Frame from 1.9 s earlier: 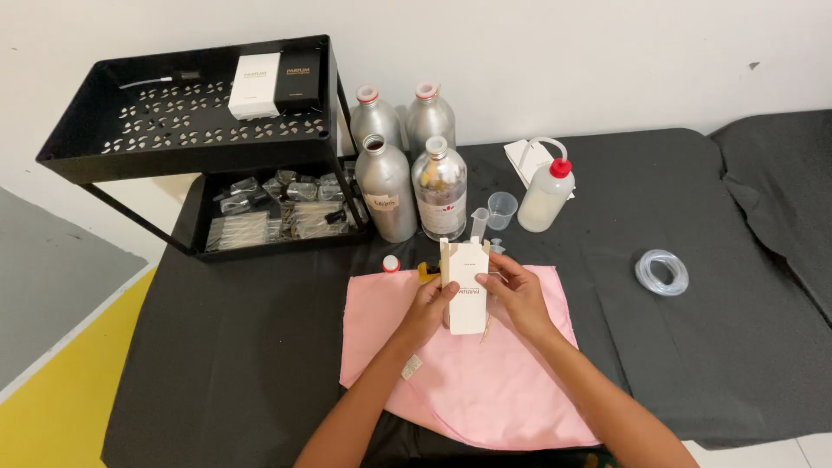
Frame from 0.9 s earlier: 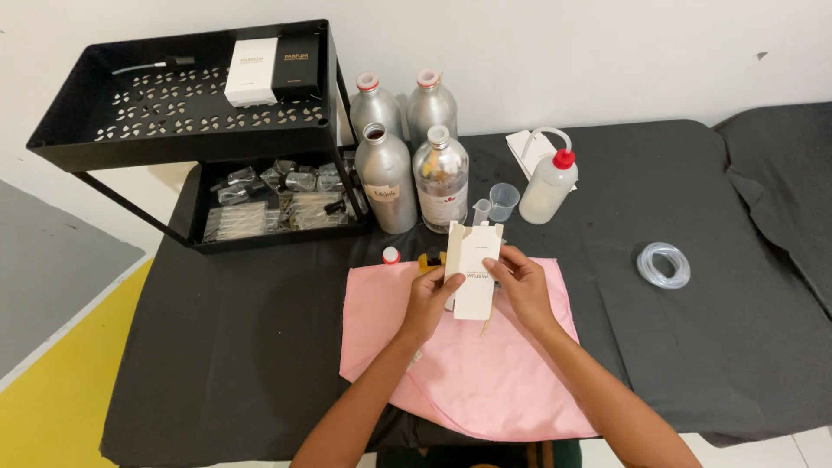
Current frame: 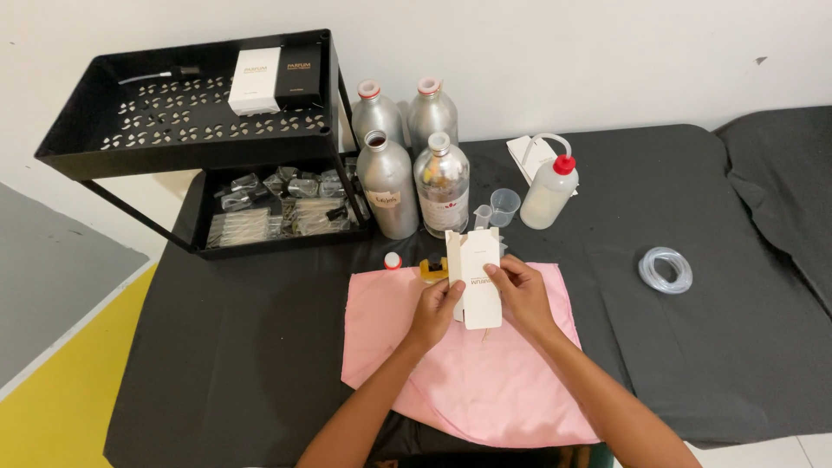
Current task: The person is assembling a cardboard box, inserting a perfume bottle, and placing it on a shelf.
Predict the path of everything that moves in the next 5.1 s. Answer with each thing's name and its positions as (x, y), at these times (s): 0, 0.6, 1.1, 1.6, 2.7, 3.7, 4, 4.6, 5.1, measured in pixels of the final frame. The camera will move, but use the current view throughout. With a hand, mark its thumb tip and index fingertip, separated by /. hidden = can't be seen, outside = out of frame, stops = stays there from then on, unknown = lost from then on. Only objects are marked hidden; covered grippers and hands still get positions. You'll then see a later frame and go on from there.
white cardboard perfume box: (477, 277) (475, 278) (470, 289) (474, 294) (474, 272) (471, 304) stops
left hand: (464, 278)/(465, 298) (465, 277)/(459, 303) (461, 273)/(459, 299) (467, 277)/(465, 305) (459, 278)/(450, 317) (453, 277)/(453, 315) (456, 278)/(458, 318) (477, 301)/(463, 315) (468, 294)/(466, 310)
right hand: (484, 266)/(479, 275) (490, 269)/(482, 281) (478, 270)/(470, 282) (484, 272)/(477, 299) (484, 273)/(490, 309) (484, 279)/(492, 314) (487, 277)/(473, 288) (491, 275)/(488, 293) (482, 284)/(485, 261)

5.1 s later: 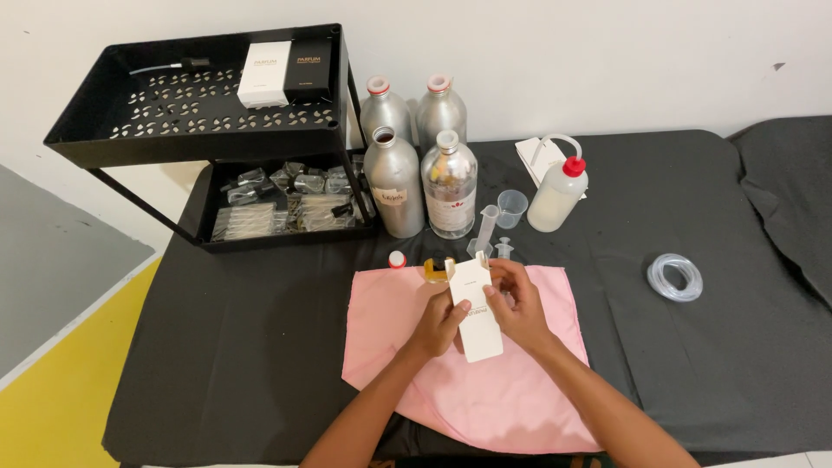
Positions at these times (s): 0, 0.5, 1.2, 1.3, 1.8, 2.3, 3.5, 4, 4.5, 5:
left hand: (471, 295)/(468, 311) (471, 298)/(467, 314) (472, 299)/(465, 315) (471, 299)/(466, 315) (470, 298)/(463, 315) (467, 295)/(467, 310) (468, 301)/(453, 264) (468, 301)/(457, 269) (466, 302)/(458, 276) (465, 302)/(458, 278)

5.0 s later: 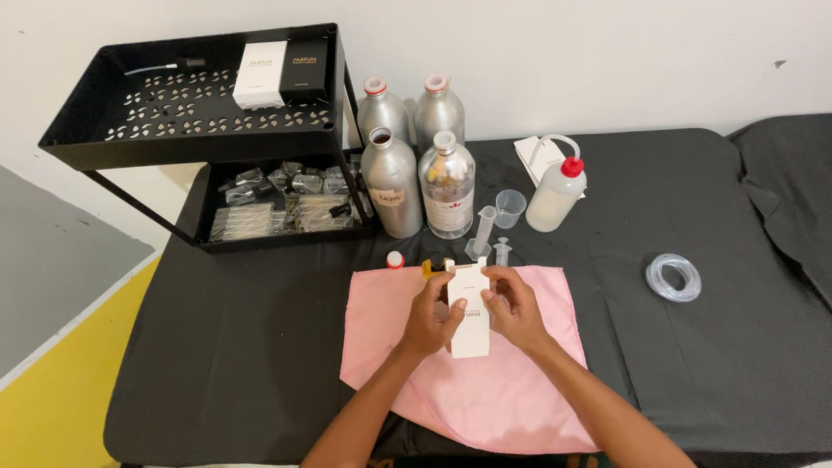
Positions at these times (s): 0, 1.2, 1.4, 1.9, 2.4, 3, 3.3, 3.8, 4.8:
white cardboard perfume box: (468, 311) (475, 324) (475, 325) (472, 317) (475, 330) (476, 332) (475, 329) (473, 322) (468, 302)
left hand: (463, 302)/(456, 278) (472, 315)/(460, 304) (474, 317)/(460, 306) (469, 307)/(461, 281) (471, 322)/(463, 316) (471, 325)/(460, 320) (472, 322)/(463, 313) (471, 323)/(467, 284) (464, 303)/(443, 257)
right hand: (485, 288)/(483, 272) (488, 296)/(489, 298) (487, 299)/(489, 302) (489, 293)/(491, 279) (483, 303)/(480, 303) (483, 306)/(473, 282) (485, 305)/(475, 279) (485, 301)/(477, 274) (486, 291)/(495, 249)

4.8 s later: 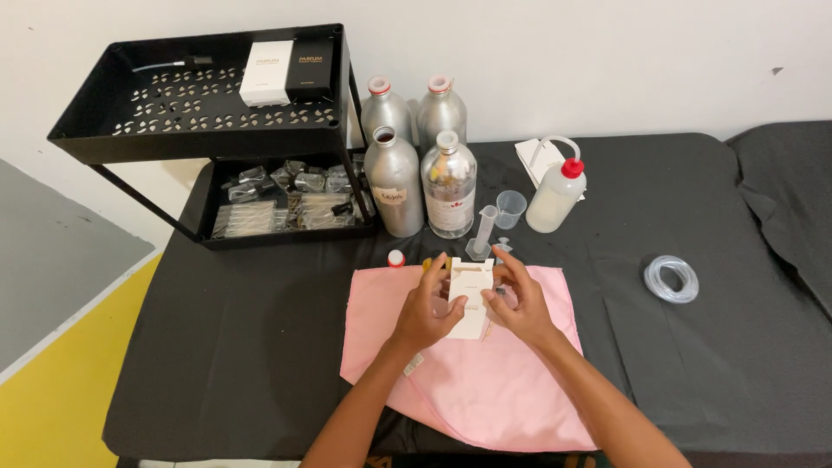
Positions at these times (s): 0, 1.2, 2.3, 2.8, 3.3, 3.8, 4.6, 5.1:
left hand: (464, 302)/(444, 255) (460, 294)/(451, 264) (462, 296)/(462, 281) (469, 305)/(471, 287) (480, 318)/(453, 266) (479, 321)/(471, 260) (471, 315)/(479, 271) (472, 317)/(480, 274)
right hand: (486, 290)/(495, 249) (483, 287)/(484, 264) (486, 291)/(483, 279) (489, 302)/(480, 288) (476, 306)/(491, 283) (473, 306)/(480, 278) (464, 317)/(473, 287) (468, 321)/(474, 285)

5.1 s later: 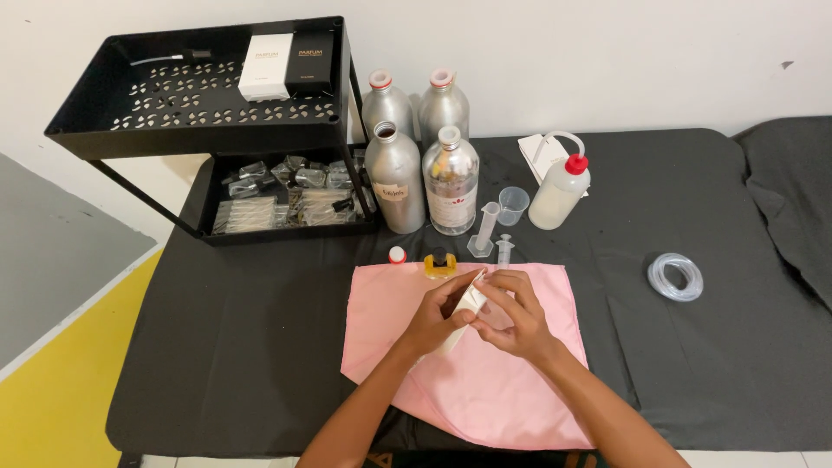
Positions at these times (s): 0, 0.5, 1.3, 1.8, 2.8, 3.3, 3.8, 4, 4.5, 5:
left hand: (474, 314)/(482, 271) (474, 316)/(485, 273) (471, 316)/(480, 270) (472, 321)/(482, 275) (465, 309)/(494, 296) (474, 306)/(496, 310) (474, 305)/(495, 299) (475, 306)/(497, 299) (472, 304)/(497, 302) (474, 305)/(493, 310)
right hand: (470, 318)/(477, 282) (472, 322)/(476, 290) (469, 326)/(473, 298) (470, 329)/(472, 301) (502, 281)/(500, 266) (481, 289)/(482, 287) (483, 288)/(485, 289) stops

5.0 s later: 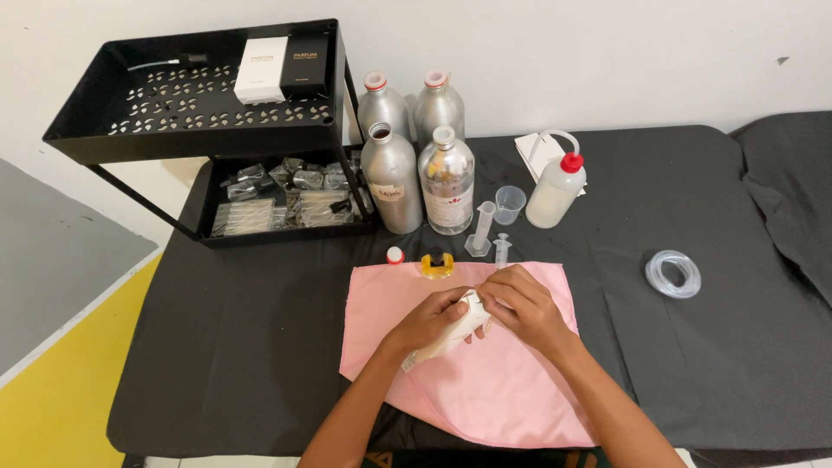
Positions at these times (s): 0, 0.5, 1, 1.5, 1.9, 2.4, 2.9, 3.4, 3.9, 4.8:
left hand: (471, 303)/(491, 309) (470, 301)/(494, 290) (471, 302)/(494, 292) (469, 296)/(493, 281) (468, 298)/(490, 283) (460, 296)/(488, 274) (462, 297)/(489, 276) (468, 312)/(486, 295) (470, 319)/(488, 315) (475, 319)/(495, 312)
right hand: (482, 289)/(480, 292) (481, 285)/(480, 286) (482, 285)/(481, 288) (484, 287)/(478, 284) (482, 287)/(479, 287) (493, 296)/(472, 286) (490, 296)/(472, 286) (481, 297)/(474, 289) (478, 306)/(477, 302) (477, 305)/(475, 309)

